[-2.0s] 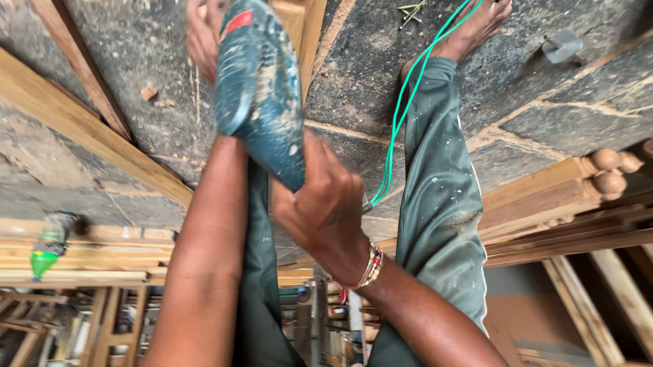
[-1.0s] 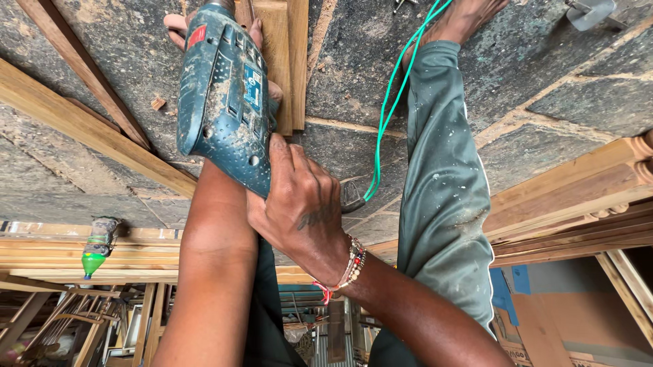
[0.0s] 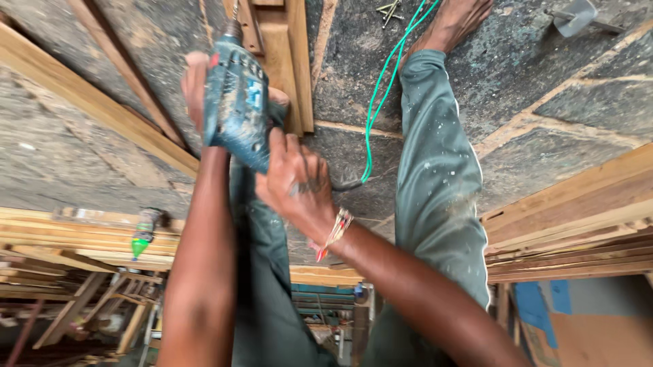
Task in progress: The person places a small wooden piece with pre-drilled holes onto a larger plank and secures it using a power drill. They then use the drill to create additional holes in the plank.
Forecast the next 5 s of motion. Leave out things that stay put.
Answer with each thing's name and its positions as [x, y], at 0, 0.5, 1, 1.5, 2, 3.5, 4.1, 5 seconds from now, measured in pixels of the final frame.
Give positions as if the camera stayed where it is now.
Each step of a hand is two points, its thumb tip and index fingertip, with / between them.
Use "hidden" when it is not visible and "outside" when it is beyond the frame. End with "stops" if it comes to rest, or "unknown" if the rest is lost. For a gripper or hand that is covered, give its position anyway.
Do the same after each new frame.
blue corded power drill: [239, 102] [246, 92] [236, 94] [232, 116] [222, 113] [228, 106] [230, 101] [233, 100]
small wooden piece with pre-drilled holes: [248, 24] [248, 24] [248, 24] [251, 12] [247, 15] [244, 8] [248, 2] [242, 1]
left hand: [226, 73]/[215, 64] [193, 70]/[228, 61] [223, 61]/[229, 45] [255, 11]/outside [248, 6]/outside [259, 19]/outside [242, 18]/outside [259, 18]/outside
right hand: [263, 170]/[278, 136] [269, 162]/[285, 131] [262, 157]/[269, 133] [250, 185]/[260, 150] [233, 174]/[250, 151] [230, 168]/[242, 164] [233, 165]/[247, 153] [235, 164]/[245, 169]

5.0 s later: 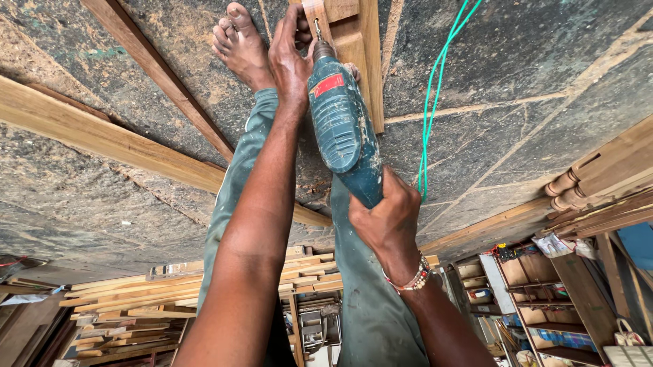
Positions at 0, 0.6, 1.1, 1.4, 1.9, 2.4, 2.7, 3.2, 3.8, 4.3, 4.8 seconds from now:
blue corded power drill: [342, 120] [342, 121] [343, 120] [343, 119] [343, 120] [345, 117] [352, 113] [344, 103] [341, 108] [340, 103] [338, 100]
left hand: [322, 34]/outside [322, 33]/outside [320, 37]/[296, 2] [323, 39]/[297, 2] [322, 39]/[297, 3] [322, 41]/[300, 3] [317, 40]/[299, 4] [370, 114]/[325, 73] [358, 115]/[325, 83] [357, 111]/[325, 81] [353, 102]/[321, 71]
right hand: [359, 183]/[370, 185] [357, 183]/[367, 184] [359, 183]/[368, 183] [358, 182]/[368, 183] [360, 184]/[370, 184] [367, 184]/[374, 179] [373, 182]/[378, 175] [357, 171]/[378, 162] [358, 177]/[379, 164] [365, 173]/[380, 159] [368, 170]/[381, 148]

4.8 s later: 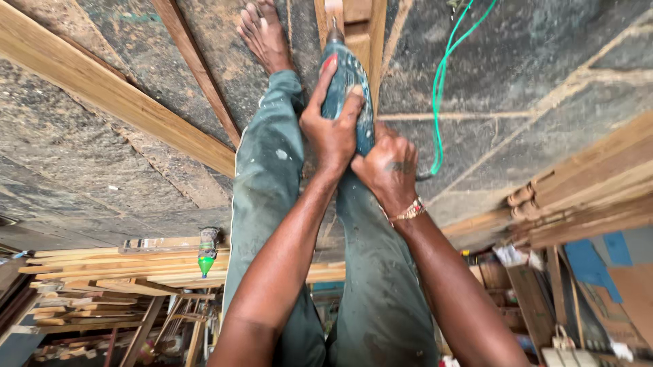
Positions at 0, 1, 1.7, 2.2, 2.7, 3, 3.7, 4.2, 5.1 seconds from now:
right hand: [362, 151]/[374, 134] [357, 148]/[348, 128] [350, 151]/[360, 137] [350, 151]/[359, 144] [350, 157]/[364, 149] [349, 159]/[376, 126] [351, 157]/[377, 126] [361, 158]/[373, 144] [362, 149]/[374, 135]

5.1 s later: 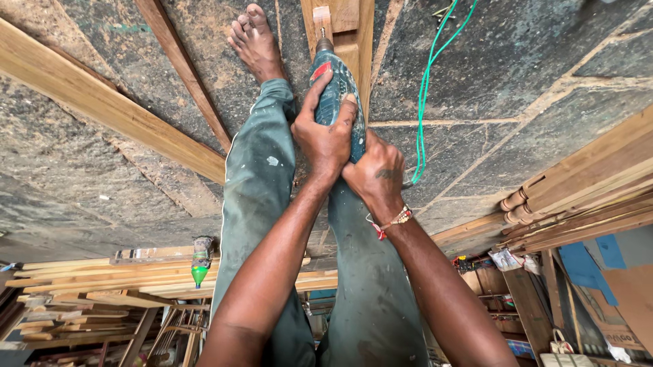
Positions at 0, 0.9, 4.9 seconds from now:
blue corded power drill: [336, 94] [334, 92] [326, 148]
right hand: [354, 155]/[365, 142] [355, 153]/[365, 137] [314, 181]/[325, 181]

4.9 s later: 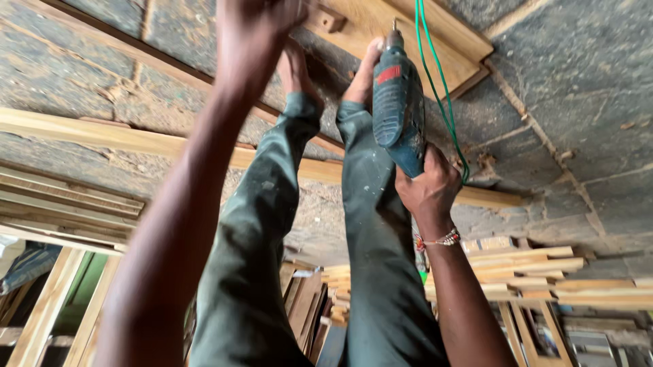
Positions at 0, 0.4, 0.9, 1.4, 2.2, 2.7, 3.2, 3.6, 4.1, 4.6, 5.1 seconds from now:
blue corded power drill: [398, 107] [402, 108] [363, 160] [360, 157] [339, 122] [338, 118] [341, 118] [333, 100] [333, 94] stops
metal screw: hidden [302, 53] [337, 50] [340, 51] hidden hidden hidden [313, 22] [313, 22] [313, 22] hidden
right hand: [401, 158]/[417, 151] [394, 159]/[410, 158] [371, 210]/[389, 206] [364, 208]/[381, 205] [339, 175]/[354, 175] [338, 172]/[354, 167] [343, 173]/[357, 166] [342, 167]/[356, 154] [345, 163]/[362, 154] [344, 159]/[360, 151] [348, 153]/[364, 144]

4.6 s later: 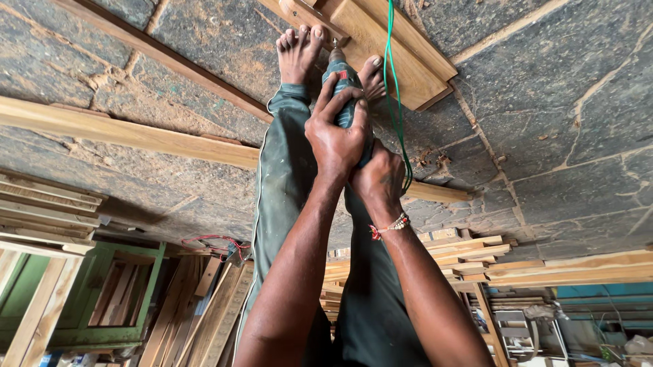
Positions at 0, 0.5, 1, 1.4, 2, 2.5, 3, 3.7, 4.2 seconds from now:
blue corded power drill: [345, 98] [345, 99] [343, 98] [344, 99] [348, 118] [352, 118] [349, 119] stops
left hand: [360, 104]/[356, 92] [355, 100]/[350, 89] [349, 100]/[345, 87] [349, 100]/[345, 89] [308, 37]/[314, 13] [311, 36]/[317, 9] [291, 47]/[304, 4] unknown
right hand: [348, 155]/[361, 149] [350, 150]/[363, 143] [350, 149]/[362, 140] [353, 148]/[363, 142] [353, 169]/[365, 155] [352, 159]/[361, 155] [347, 160]/[358, 154] [343, 166]/[356, 158] [348, 165]/[357, 157]

